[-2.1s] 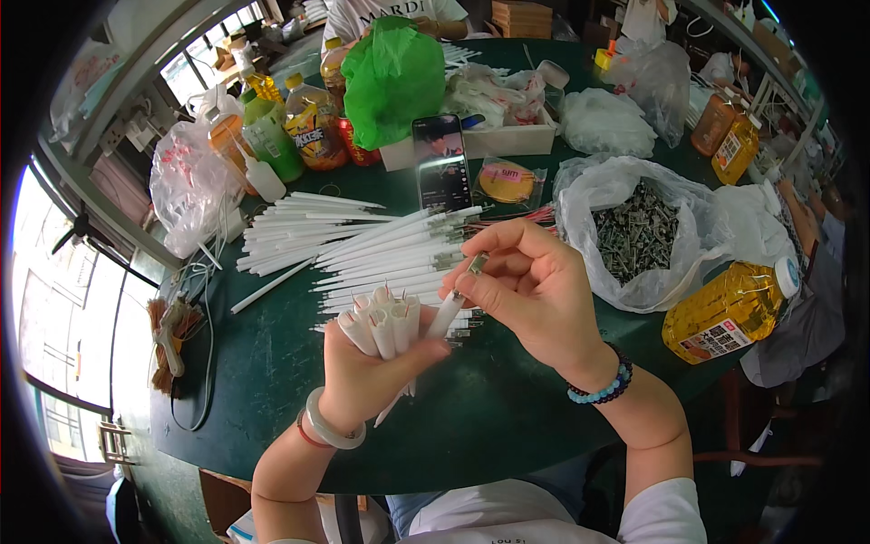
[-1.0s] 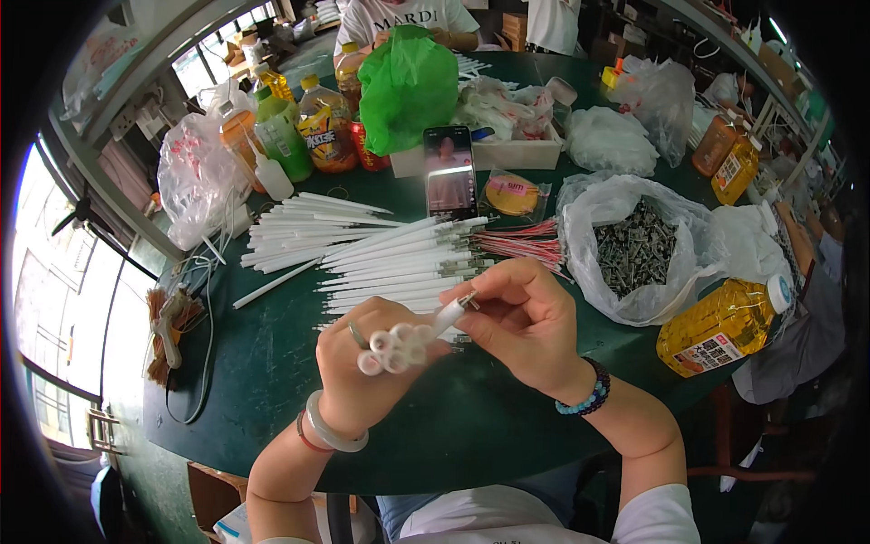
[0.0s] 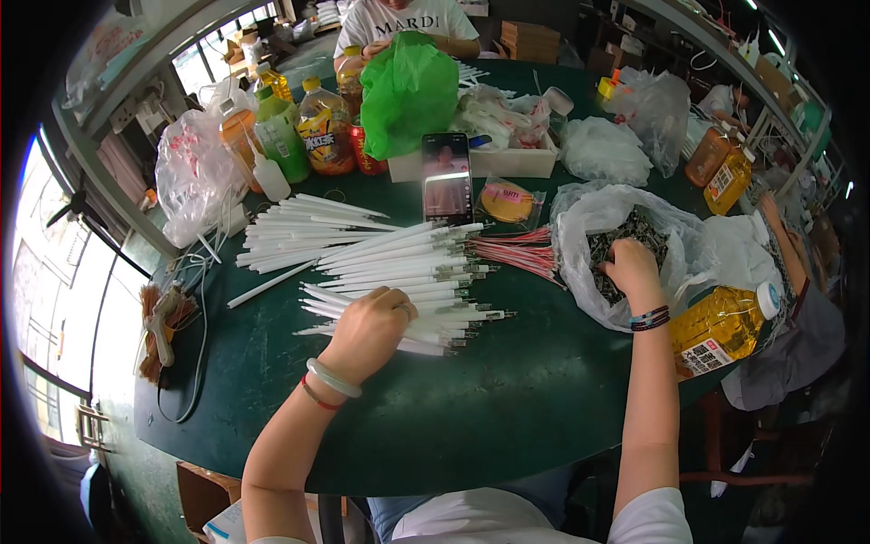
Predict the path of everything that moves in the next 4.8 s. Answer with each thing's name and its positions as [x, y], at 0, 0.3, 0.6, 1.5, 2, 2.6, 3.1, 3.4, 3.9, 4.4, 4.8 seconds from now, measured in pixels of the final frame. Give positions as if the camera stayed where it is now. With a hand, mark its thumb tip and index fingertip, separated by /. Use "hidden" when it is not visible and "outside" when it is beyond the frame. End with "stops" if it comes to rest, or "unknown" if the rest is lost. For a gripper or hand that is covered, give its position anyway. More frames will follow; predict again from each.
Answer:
bundle of white plastic pen tubes: [381, 324] [378, 320] [381, 313] [383, 317] [396, 330] [392, 336] [390, 331] [391, 332] [405, 345] [385, 338] [392, 337]
small green circuit board: hidden hidden hidden [435, 306] [481, 276] [468, 288] [494, 273] [479, 286] [471, 296] [456, 295] hidden
left hand: [395, 328]/[409, 314] [387, 330]/[401, 318] [396, 322]/[395, 298] [428, 326]/[418, 304] [432, 334]/[432, 320] [431, 344]/[432, 322] [427, 338]/[428, 322] [427, 337]/[429, 322] [429, 341]/[432, 327] [425, 339]/[422, 318] [408, 341]/[428, 321]
right hand: [608, 260]/[618, 255] [597, 265]/[604, 263] [614, 248]/[622, 246] [455, 310]/[455, 299] [477, 293]/[474, 265] [462, 303]/[465, 285] [487, 290]/[481, 274] [473, 298]/[470, 285] [468, 315]/[463, 294] [449, 329]/[461, 278] [607, 252]/[610, 245]

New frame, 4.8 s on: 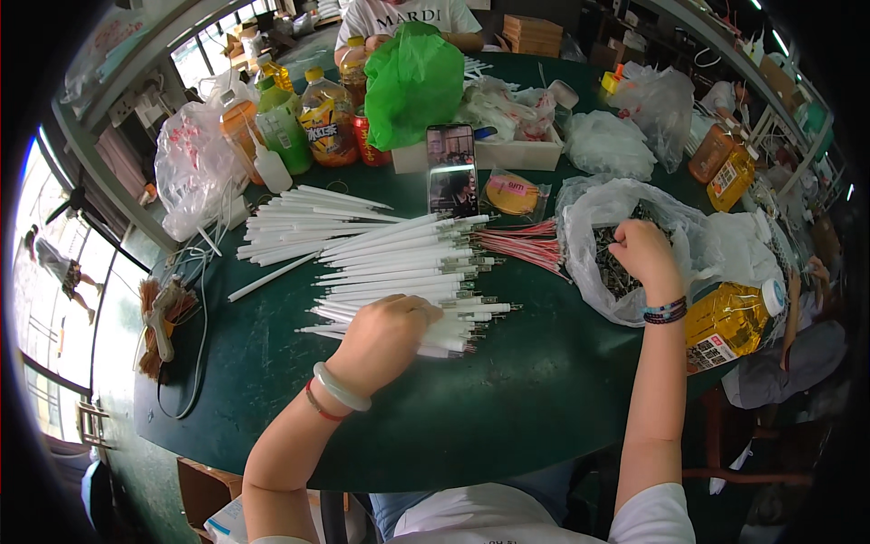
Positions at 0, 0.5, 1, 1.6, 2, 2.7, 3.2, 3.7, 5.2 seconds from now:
bundle of white plastic pen tubes: [397, 329] [392, 315] [391, 316] [395, 335] [389, 333] [389, 329] [390, 317] [397, 319] [418, 333]
small green circuit board: hidden hidden hidden hidden hidden hidden [502, 260] [448, 302] [480, 271]
left hand: [414, 333]/[434, 313] [419, 318]/[432, 304] [416, 322]/[430, 306] [427, 327]/[435, 311] [422, 313]/[416, 295] [417, 314]/[416, 295] [403, 316]/[414, 295] [428, 323]/[423, 311] [451, 334]/[452, 322]
right hand: [613, 245]/[616, 238] [608, 253]/[612, 248] [608, 257]/[614, 253] [614, 226]/[621, 229] [616, 223]/[623, 224] [614, 233]/[617, 223] [514, 259]/[506, 241] [455, 315]/[447, 288] [485, 283]/[482, 248]

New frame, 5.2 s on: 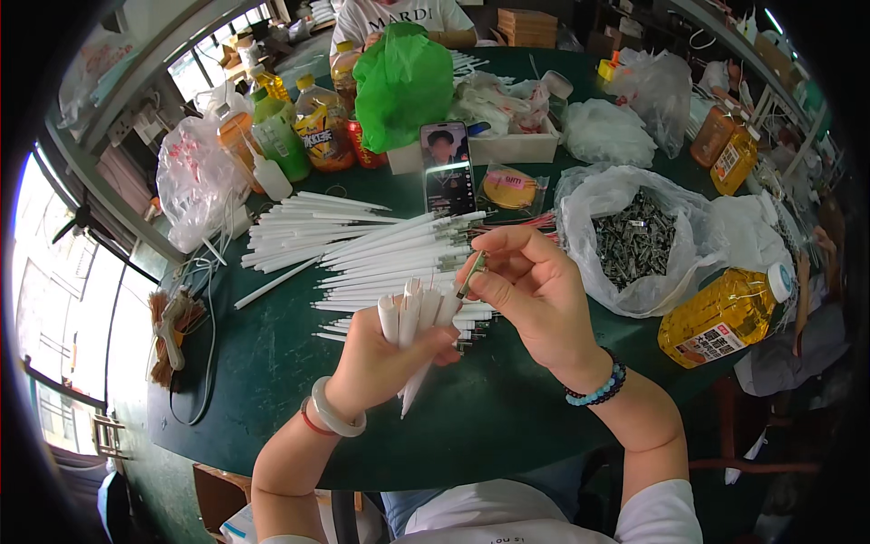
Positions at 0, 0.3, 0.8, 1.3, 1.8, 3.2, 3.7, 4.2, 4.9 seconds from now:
bundle of white plastic pen tubes: [416, 333] [419, 334] [415, 332] [405, 360] [393, 369] [383, 312] [378, 304] [382, 306] [388, 316]
small green circuit board: [473, 269] [478, 268] [471, 278] [479, 293] [479, 304] hidden hidden hidden hidden
left hand: [449, 334]/[450, 321] [450, 339]/[451, 326] [447, 343]/[440, 325] [436, 348]/[429, 311] [430, 349]/[432, 315] [402, 317]/[416, 301] [399, 303]/[401, 277] [414, 307]/[406, 301] [420, 307]/[424, 304]
right hand: [478, 281]/[475, 245] [482, 277]/[481, 246] [475, 289]/[475, 257] [459, 328]/[483, 274] [459, 329]/[490, 293] [609, 243]/[616, 235] [616, 235]/[615, 231] [613, 233]/[617, 228] [510, 269]/[499, 263]

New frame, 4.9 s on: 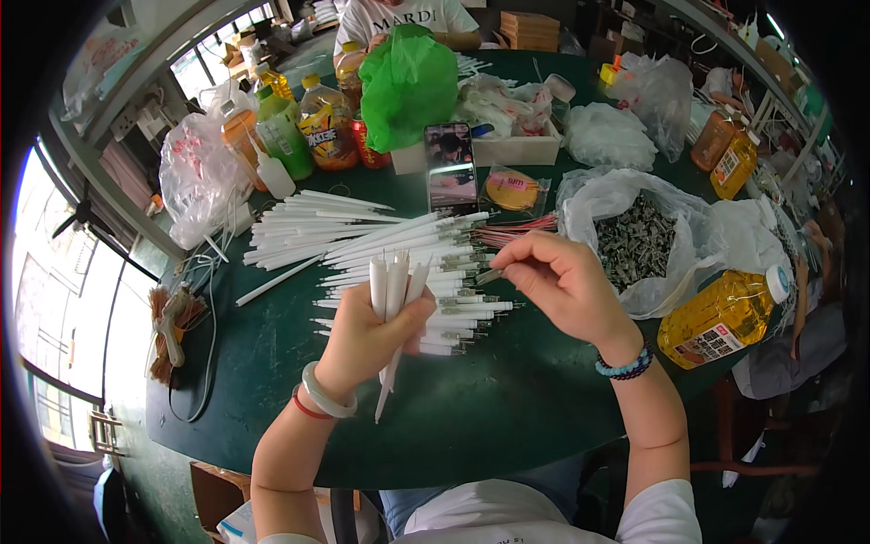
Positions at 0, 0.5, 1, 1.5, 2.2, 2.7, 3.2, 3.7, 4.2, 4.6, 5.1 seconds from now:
bundle of white plastic pen tubes: [394, 313] [397, 314] [402, 320] [410, 328] [408, 332] [420, 336] [417, 334] [409, 335] [407, 342] [394, 316] [387, 308]
small green circuit board: [488, 276] [451, 295] [461, 258] [457, 298] [483, 263] [479, 267] [478, 263] [474, 273] [468, 287] hidden hidden
left hand: [426, 304]/[429, 301] [434, 314]/[434, 308] [434, 308]/[436, 283] [440, 317]/[430, 273] [440, 318]/[428, 276] [457, 330]/[449, 283] [457, 335]/[452, 285] [444, 337]/[444, 283] [444, 338]/[429, 306] [413, 315]/[427, 292] [396, 313]/[417, 272]
right hand: [515, 268]/[504, 262] [462, 304]/[452, 284] [488, 265]/[478, 244] [472, 295]/[459, 278] [476, 281]/[476, 247] [470, 285]/[473, 251] [475, 284]/[470, 252] [468, 296]/[463, 260] [457, 321]/[473, 274] [596, 227]/[600, 215] [617, 243]/[618, 243]

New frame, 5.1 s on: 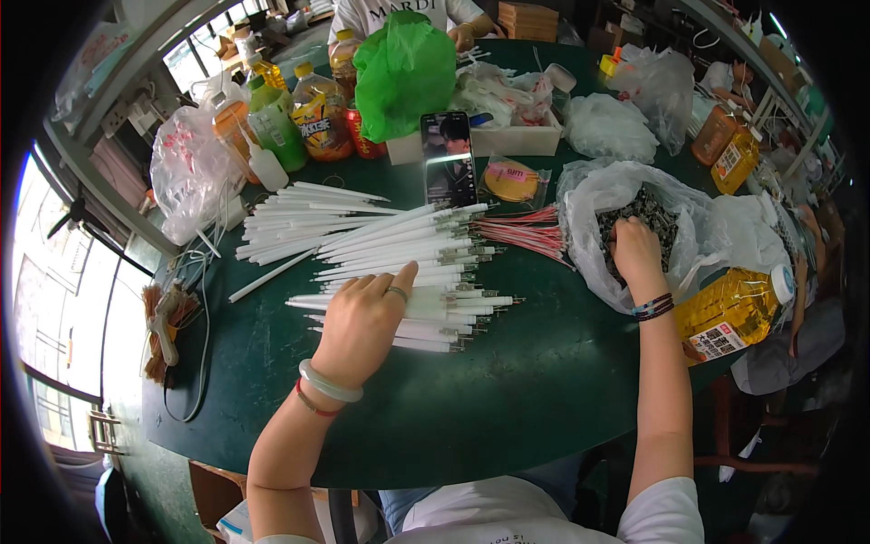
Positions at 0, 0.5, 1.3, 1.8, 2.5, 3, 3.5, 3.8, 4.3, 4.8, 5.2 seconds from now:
bundle of white plastic pen tubes: [381, 306] [399, 309] [406, 318] [403, 322] [403, 323] [410, 328] [406, 332] [400, 330] [400, 331] [404, 326] [411, 329]
small green circuit board: hidden hidden [445, 290] [485, 253] [478, 267] [480, 265] [469, 278] [462, 271] [462, 275] [467, 272] [470, 286]
left hand: [391, 311]/[411, 269] [426, 310]/[426, 304] [436, 315]/[439, 326] [427, 310]/[440, 308] [437, 327]/[433, 303] [437, 329]/[446, 298] [439, 332]/[444, 303] [430, 323]/[446, 298] [431, 325]/[447, 300] [441, 334]/[442, 302] [435, 333]/[438, 303]
right hand: [618, 237]/[619, 237] [605, 230]/[611, 228] [443, 306]/[441, 291] [478, 268]/[480, 237] [467, 284]/[475, 252] [473, 282]/[482, 253] [472, 302]/[470, 251] [466, 305]/[467, 238] [466, 309]/[468, 258] [453, 314]/[466, 258] [459, 316]/[474, 269]

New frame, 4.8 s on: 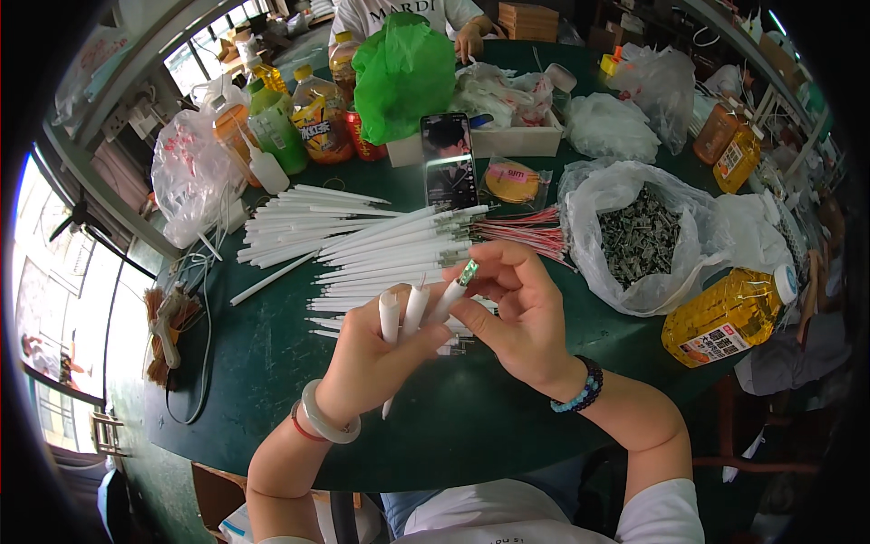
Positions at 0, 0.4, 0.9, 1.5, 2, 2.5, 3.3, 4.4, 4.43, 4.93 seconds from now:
bundle of white plastic pen tubes: [405, 326] [412, 329] [405, 320] [416, 320] [381, 299] [383, 297] [396, 313] [405, 324] [406, 324] [413, 332]
small green circuit board: hidden hidden hidden hidden hidden hidden [454, 296] [476, 274] stops
left hand: [442, 334]/[443, 303] [436, 334]/[439, 303] [437, 328]/[440, 300] [437, 326]/[437, 307] [388, 303]/[410, 280] [402, 295]/[400, 260] [440, 313]/[440, 309] [437, 316]/[446, 306] [438, 317]/[447, 305] [441, 323]/[456, 303]
right hand: [454, 315]/[467, 258] [460, 317]/[475, 270] [493, 294]/[522, 203] [485, 316]/[484, 254] [614, 239]/[619, 230] [627, 232]/[629, 232] [472, 284]/[466, 282] [476, 286]/[472, 252] stops

